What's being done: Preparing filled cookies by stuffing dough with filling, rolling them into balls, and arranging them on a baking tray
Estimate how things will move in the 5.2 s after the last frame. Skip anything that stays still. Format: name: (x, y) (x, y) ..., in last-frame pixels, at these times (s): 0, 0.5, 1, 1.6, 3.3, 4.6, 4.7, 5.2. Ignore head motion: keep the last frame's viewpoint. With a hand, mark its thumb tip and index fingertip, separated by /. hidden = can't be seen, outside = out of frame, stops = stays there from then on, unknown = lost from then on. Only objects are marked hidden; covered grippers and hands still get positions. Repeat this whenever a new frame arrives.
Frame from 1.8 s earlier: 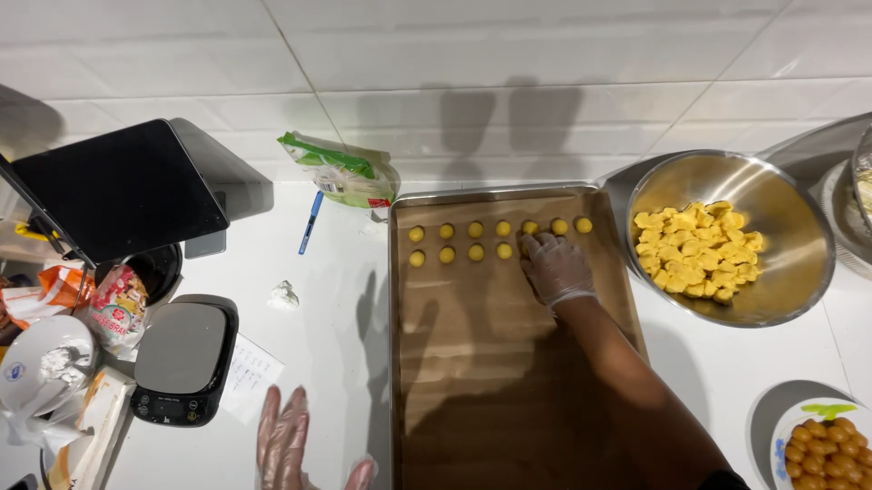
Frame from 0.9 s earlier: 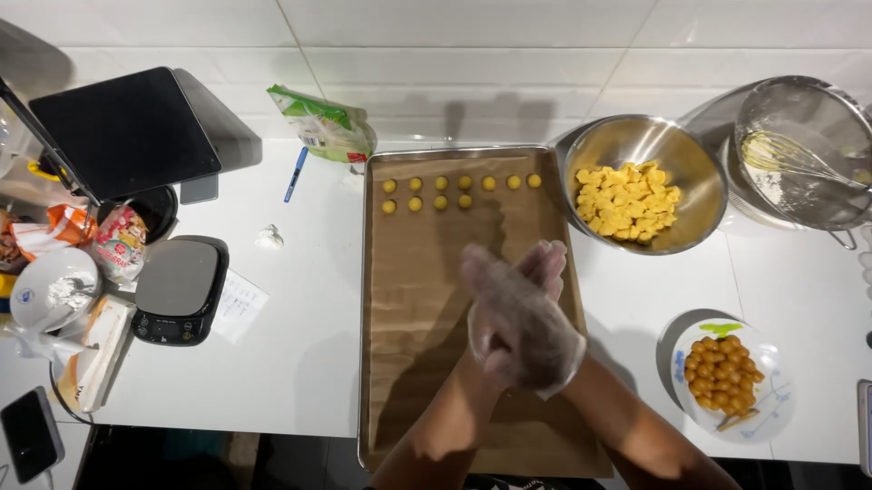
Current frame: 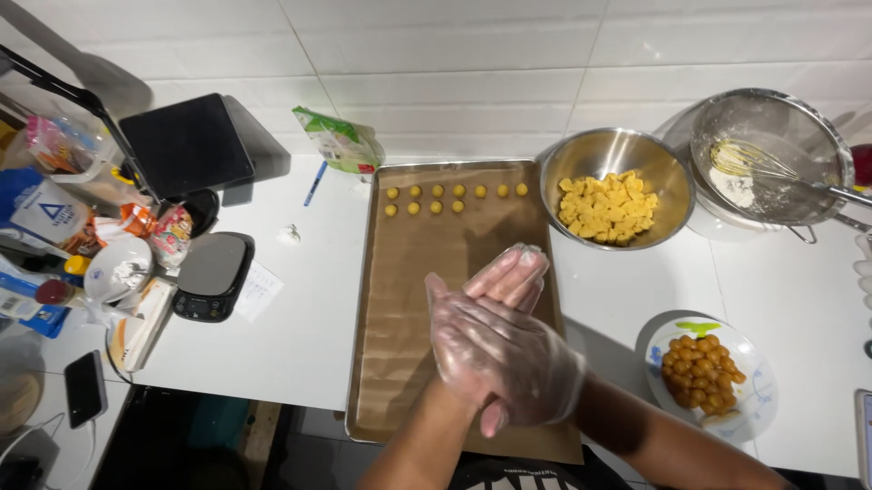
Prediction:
round yellow dough ball: hidden hidden (376, 310) (362, 343) hidden (400, 318) stops
left hand: (418, 280)/(515, 253) (374, 276)/(453, 246) (373, 256)/(398, 251) (351, 277)/(410, 257) (314, 322)/(381, 314) (388, 269)/(428, 242) stops
right hand: (521, 390)/(478, 304) (418, 407)/(373, 319) (317, 349)/(344, 277) (362, 353)/(354, 326) (416, 335)/(362, 289) (402, 366)/(423, 291) (369, 390)/(395, 301) (389, 379)/(428, 302)

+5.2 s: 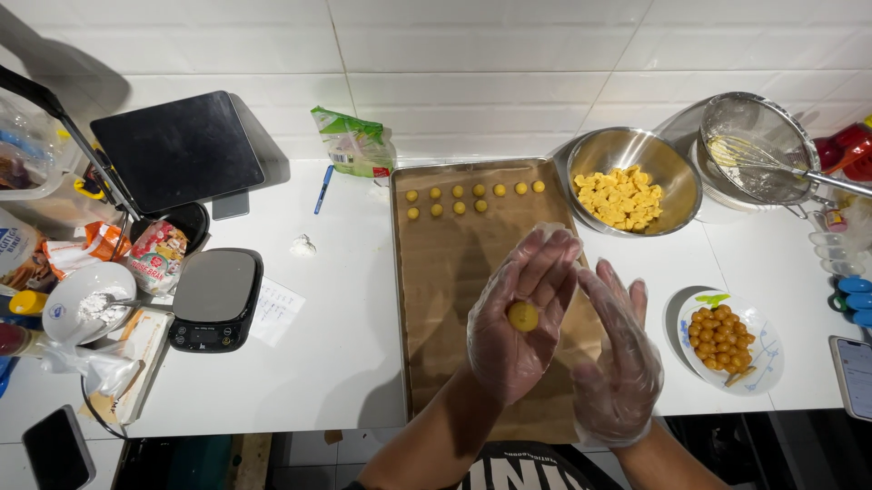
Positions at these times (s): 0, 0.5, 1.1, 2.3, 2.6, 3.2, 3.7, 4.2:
round yellow dough ball: (523, 316) (531, 309) (498, 212) (499, 210) hidden hidden hidden hidden
left hand: (513, 263)/(543, 232) (540, 317)/(517, 254) (428, 402)/(411, 373) (412, 345)/(386, 320) (468, 232)/(460, 202) (469, 221)/(473, 204) stops
right hand: (580, 373)/(592, 291) (526, 280)/(515, 287) (495, 216)/(495, 208) (494, 228)/(500, 201) (492, 227)/(491, 197) (485, 218)/(484, 206) (486, 215)/(483, 199) (484, 217)/(483, 206)

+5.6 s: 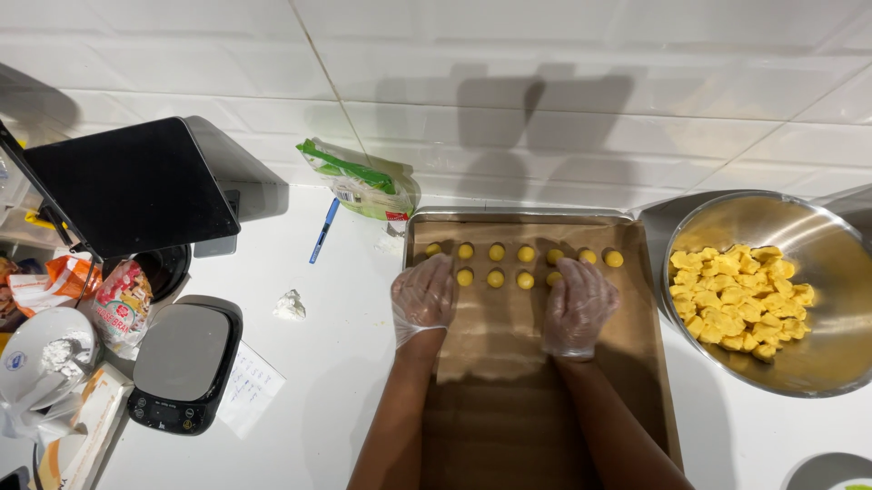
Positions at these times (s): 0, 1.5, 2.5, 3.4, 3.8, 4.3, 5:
piece of yellow dough: hidden hidden hidden (749, 449) outside outside outside
left hand: (454, 275)/(455, 258) (445, 287)/(444, 267) (465, 449)/(406, 381) (529, 410)/(572, 394) outside outside outside
right hand: (558, 280)/(557, 263) (549, 282)/(550, 265) (751, 287)/(697, 275) (704, 429)/(691, 393) outside outside outside

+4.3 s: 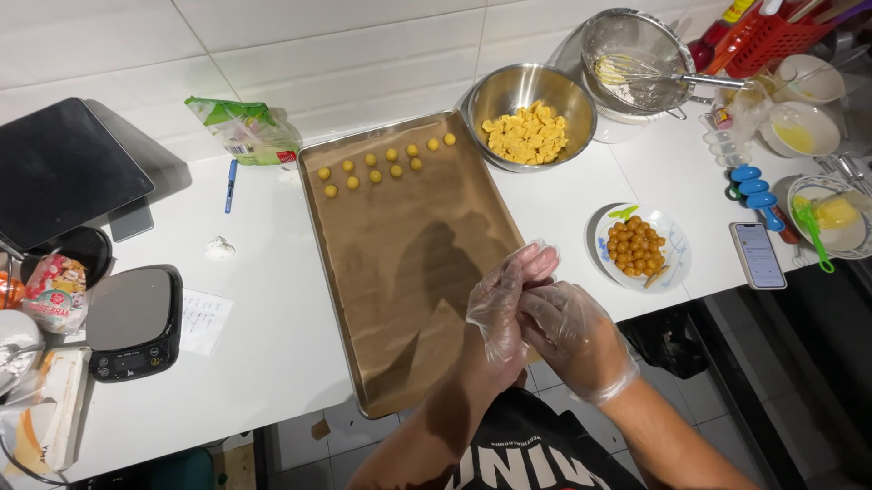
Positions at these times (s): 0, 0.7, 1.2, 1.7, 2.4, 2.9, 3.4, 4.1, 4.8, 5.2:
piece of yellow dough: (542, 260) (600, 255) (569, 239) (539, 223) hidden hidden hidden hidden (469, 174) (480, 172)
left hand: (523, 263)/(538, 245) (601, 216)/(612, 206) (662, 229)/(648, 200) (557, 200)/(553, 189) (502, 216)/(513, 216) (495, 165)/(490, 195) (474, 115)/(476, 146) (551, 257)/(471, 134) (398, 149)/(459, 103) (399, 150)/(462, 94)
right hand: (516, 316)/(515, 298) (641, 234)/(635, 223) (678, 271)/(646, 208) (585, 283)/(580, 265) (542, 248)/(540, 239) (521, 220)/(521, 215) (536, 215)/(515, 190) (535, 250)/(539, 225) (509, 268)/(522, 210) (556, 298)/(541, 266)

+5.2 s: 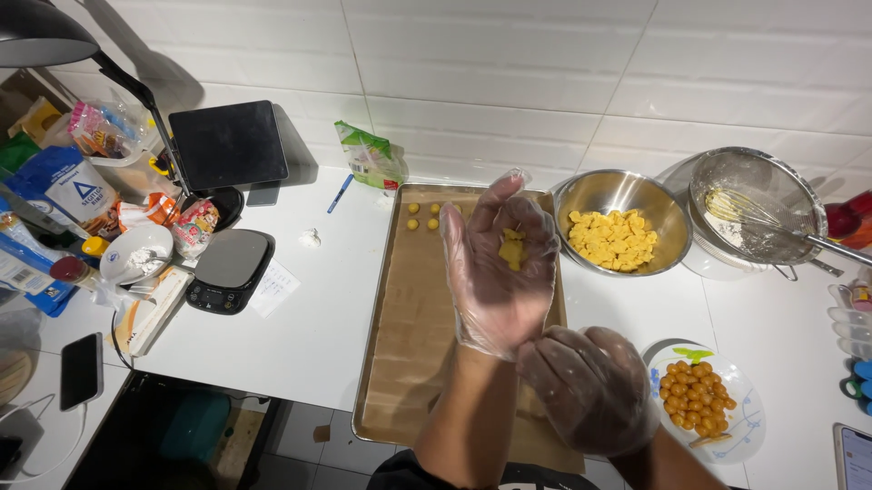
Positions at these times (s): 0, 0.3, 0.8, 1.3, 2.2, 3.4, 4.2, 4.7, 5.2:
piece of yellow dough: (511, 252) (539, 308) (571, 358) (573, 375) hidden (561, 379) (588, 373) (567, 388) (580, 404)
small scrap of yellow dough: hidden hidden hidden hidden (605, 325) (607, 333) (629, 332) (585, 343) (596, 358)
small wooden stick: (710, 441) (710, 441) (710, 441) (710, 441) (710, 441) (710, 441) (710, 441) (684, 452) (707, 440)
left hand: (451, 211)/(516, 185) (497, 250)/(562, 222) (548, 293)/(618, 283) (544, 310)/(621, 318) (540, 312)/(618, 306) (553, 310)/(622, 314) (569, 308)/(635, 309) (547, 331)/(587, 327) (559, 346)/(592, 339)
right hand: (547, 394)/(543, 357) (574, 347)/(590, 297) (587, 362)/(564, 340) (624, 347)/(609, 322) outside/(556, 371) (552, 385)/(555, 354) (624, 390)/(614, 369) (708, 453)/(699, 435) (724, 459)/(728, 480)

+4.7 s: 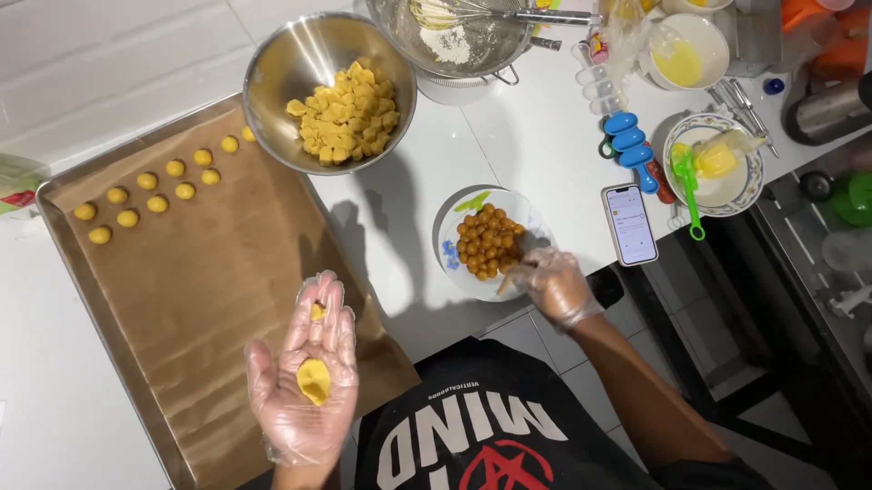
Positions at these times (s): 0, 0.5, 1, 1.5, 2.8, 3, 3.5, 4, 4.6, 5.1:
piece of yellow dough: (313, 380) (337, 384) (350, 382) (348, 382) (379, 339) (377, 340) (373, 345) (374, 348) (374, 357) (370, 362)
small scrap of yellow dough: (316, 312) (338, 317) (349, 314) (347, 314) (383, 279) (380, 280) (376, 284) (377, 287) (376, 295) (371, 302)
small wooden stick: (510, 282) (521, 263) (533, 243) (528, 239) (526, 236) (521, 239) (522, 239) (531, 234) hidden hidden
left hand: (252, 339)/(314, 286) (275, 347)/(330, 293) (289, 344)/(342, 293) (287, 344)/(341, 291) (330, 299)/(378, 260) (329, 301)/(376, 261) (324, 307)/(372, 264) (325, 311)/(372, 270) (323, 319)/(371, 277) (319, 327)/(367, 283)
right hand: (524, 276)/(512, 266) (532, 278)/(540, 293) (552, 240)/(555, 242) (544, 234)/(546, 235) (542, 228)/(540, 233) (537, 236)/(533, 231) (536, 231)/(534, 231) (551, 226)/(548, 227) (503, 251)/(506, 237) (506, 246)/(512, 236)

